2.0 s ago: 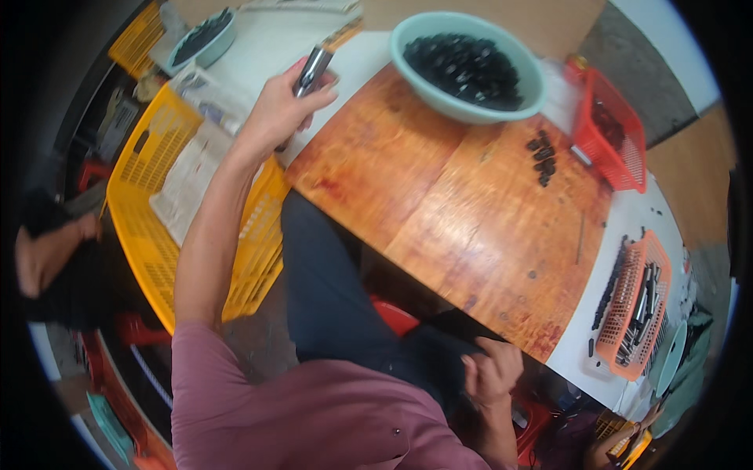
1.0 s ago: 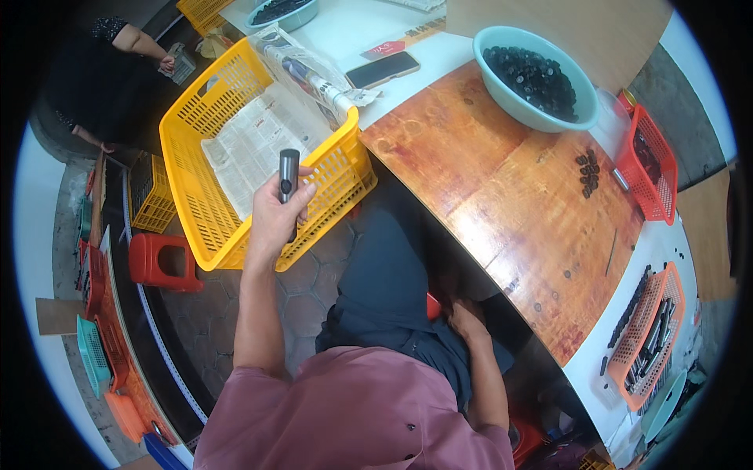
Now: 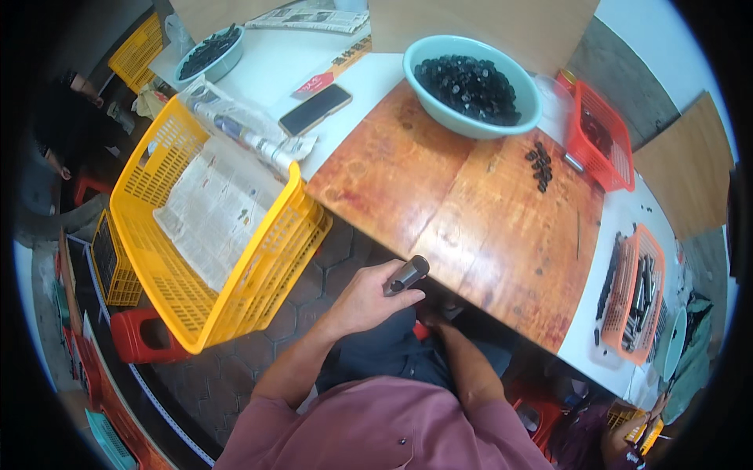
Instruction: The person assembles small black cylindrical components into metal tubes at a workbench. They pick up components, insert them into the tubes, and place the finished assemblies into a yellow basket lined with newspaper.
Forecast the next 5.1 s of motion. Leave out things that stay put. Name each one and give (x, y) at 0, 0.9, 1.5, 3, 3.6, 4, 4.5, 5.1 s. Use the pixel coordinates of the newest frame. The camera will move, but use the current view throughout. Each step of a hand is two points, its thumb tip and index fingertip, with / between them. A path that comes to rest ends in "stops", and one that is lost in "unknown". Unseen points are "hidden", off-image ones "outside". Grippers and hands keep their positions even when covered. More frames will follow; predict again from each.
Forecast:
metal tube with oval hole: (401, 280) (393, 169) (393, 169) (471, 201) (465, 198) (524, 185) (521, 185) (511, 184)
left hand: (419, 295)/(416, 276) (393, 161)/(398, 168) (393, 141)/(399, 155) outside outside (506, 187)/(507, 216) (523, 184)/(527, 186) (518, 173)/(523, 174)
right hand: (414, 315)/(417, 313) (408, 303)/(412, 298) (560, 445)/(549, 440) (468, 216)/(473, 198) (463, 214)/(469, 194) (512, 198)/(512, 194) (508, 195)/(509, 194) (547, 155)/(553, 147)

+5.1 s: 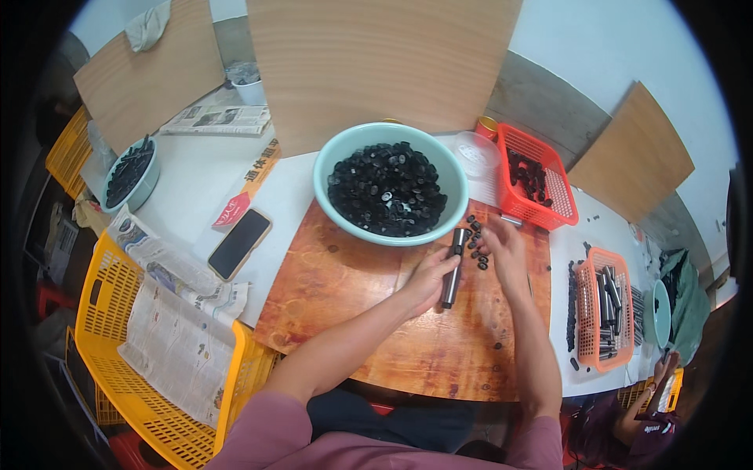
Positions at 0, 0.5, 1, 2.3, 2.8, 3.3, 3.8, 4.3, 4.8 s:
metal tube with oval hole: (453, 268) (456, 268) (447, 287) (456, 272) (456, 270) (459, 272) (458, 280) (459, 279) (466, 252)
teal basin of black oval parts: (389, 184) (385, 180) (358, 194) (360, 193) (360, 193) (360, 193) (360, 193) (360, 193) (357, 186)
red and gold paper cup: hidden (391, 123) (391, 123) (423, 138) (435, 137) (434, 137) stops
left hand: (457, 255)/(463, 253) (462, 255)/(467, 252) (449, 253)/(453, 250) (460, 259)/(467, 253) (458, 259)/(467, 251) (463, 259)/(471, 256) (468, 266)/(475, 264) (467, 264)/(476, 262) (455, 265)/(465, 262)
right hand: (484, 230)/(488, 216) (450, 199)/(453, 197) (416, 224)/(420, 211) (436, 133)/(442, 146) (440, 143)/(446, 138) (432, 138)/(447, 129) (430, 147)/(438, 131) (434, 145)/(443, 125) (384, 252)/(391, 235)

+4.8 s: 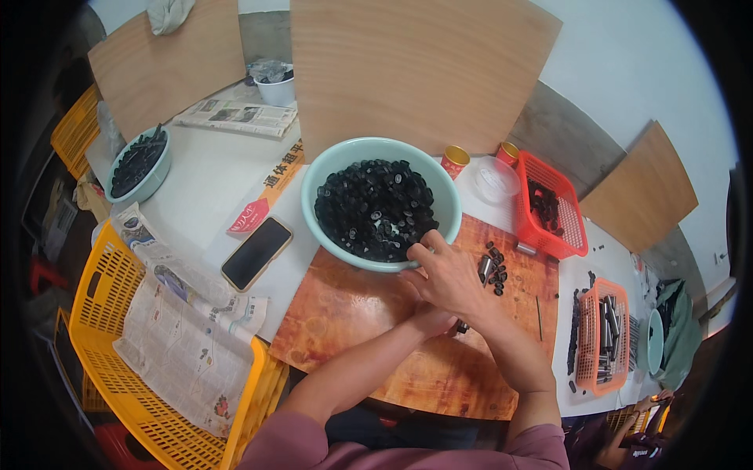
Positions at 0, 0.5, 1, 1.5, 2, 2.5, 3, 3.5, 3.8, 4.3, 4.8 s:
metal tube with oval hole: (481, 277) (475, 271) (459, 288) (459, 290) (460, 291) (463, 293) (463, 294) (463, 294) (463, 294) (465, 294) (468, 299)
teal basin of black oval parts: (381, 204) (377, 188) stops
small black oval component: hidden hidden (495, 291) (495, 291) (495, 291) (495, 291) (495, 291) (492, 295) (486, 306) stops
left hand: (471, 289)/(479, 287) (461, 278)/(466, 276) (457, 270)/(466, 273) (457, 277)/(463, 270) (458, 278)/(466, 272) (461, 280)/(469, 274) (462, 280)/(469, 273) (462, 280)/(469, 272) (462, 280)/(470, 273) (463, 280)/(470, 274) (468, 285)/(476, 278)
right hand: (408, 275)/(417, 259) (408, 255)/(415, 241) (515, 296)/(520, 294) (500, 298)/(502, 297) (509, 297)/(513, 293) (496, 296)/(500, 293) (498, 295)/(502, 289) (495, 296)/(497, 292) (491, 301)/(489, 296) (486, 309)/(492, 299) (487, 309)/(492, 299)

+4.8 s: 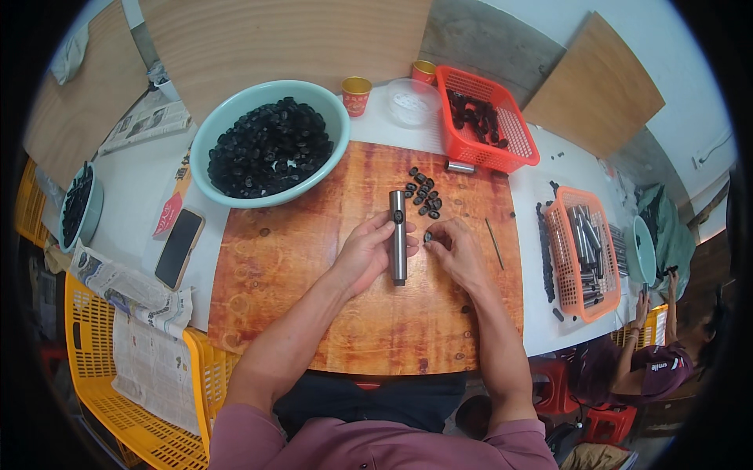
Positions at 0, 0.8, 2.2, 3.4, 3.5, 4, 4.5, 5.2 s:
metal tube with oval hole: (399, 237) (400, 242) (395, 260) (382, 264) (383, 265) (383, 270) (385, 271) (382, 277)
left hand: (392, 222)/(403, 212) (398, 228)/(406, 216) (403, 232)/(415, 241) (381, 276)/(390, 252) (375, 277)/(385, 254) (384, 282)/(387, 262) (387, 279)/(390, 264) (384, 288)/(384, 269)
right hand: (430, 244)/(433, 231) (433, 240)/(436, 227) (415, 231)/(415, 218) (404, 255)/(400, 245) (404, 260)/(399, 248) (408, 272)/(407, 261) (380, 223)/(384, 227) (388, 226)/(391, 227)

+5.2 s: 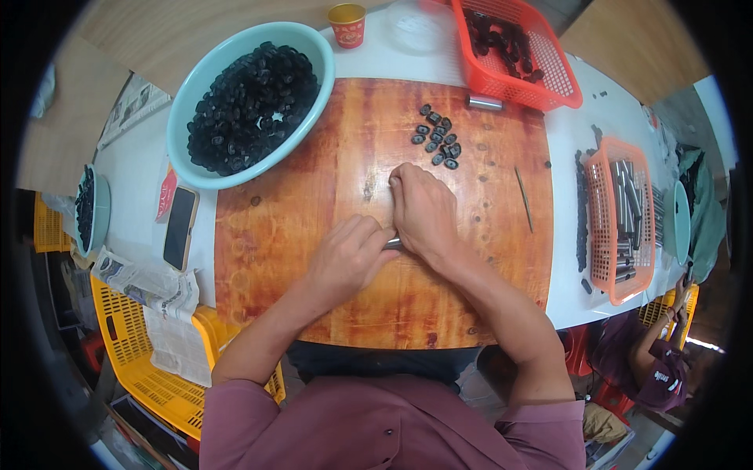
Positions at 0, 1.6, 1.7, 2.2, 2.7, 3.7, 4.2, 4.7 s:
metal tube with oval hole: (389, 243) (402, 213) (378, 220) (366, 240) (364, 249) (384, 229) (385, 235) (380, 242)
left hand: (392, 255)/(390, 234) (401, 230)/(395, 208) (391, 215)/(387, 206) (368, 214)/(383, 229) (378, 221)/(386, 228) (385, 239)/(386, 215) (391, 245)/(390, 225) (389, 248)/(386, 229)
right hand: (396, 180)/(400, 181) (418, 164)/(417, 168) (416, 166)/(413, 169) (381, 211)/(378, 189) (383, 205)/(379, 190) (405, 217)/(399, 203) (409, 216)/(404, 206) (391, 178)/(396, 177)

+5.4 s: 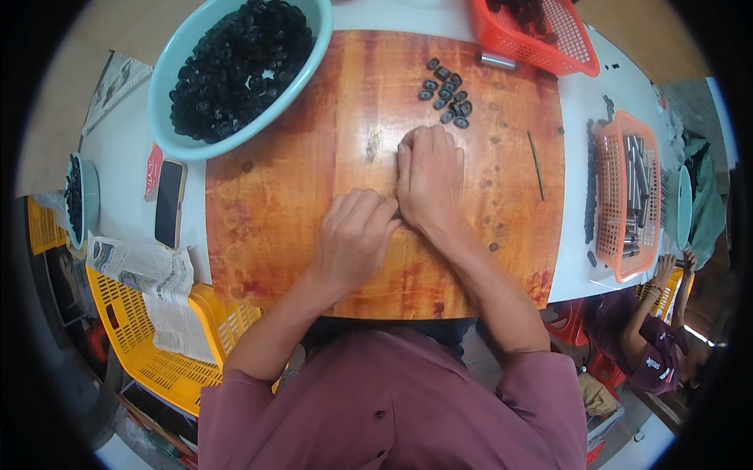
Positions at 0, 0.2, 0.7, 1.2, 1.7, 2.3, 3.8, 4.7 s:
metal tube with oval hole: (394, 215) (389, 214) (395, 214) (384, 208) (389, 213) (370, 194) (257, 360) (270, 366)
left hand: (394, 224)/(391, 208) (392, 221)/(388, 206) (394, 222)/(393, 206) (394, 216)/(390, 196) (392, 223)/(391, 208) (373, 192)/(375, 180) (237, 352)/(231, 355) (257, 364)/(249, 360)
right hand: (400, 152)/(407, 146) (399, 151)/(407, 145) (398, 147)/(409, 145) (398, 141)/(411, 135) (397, 150)/(408, 147) (449, 118)/(437, 127) (444, 107)/(450, 107) (438, 112)/(444, 117)

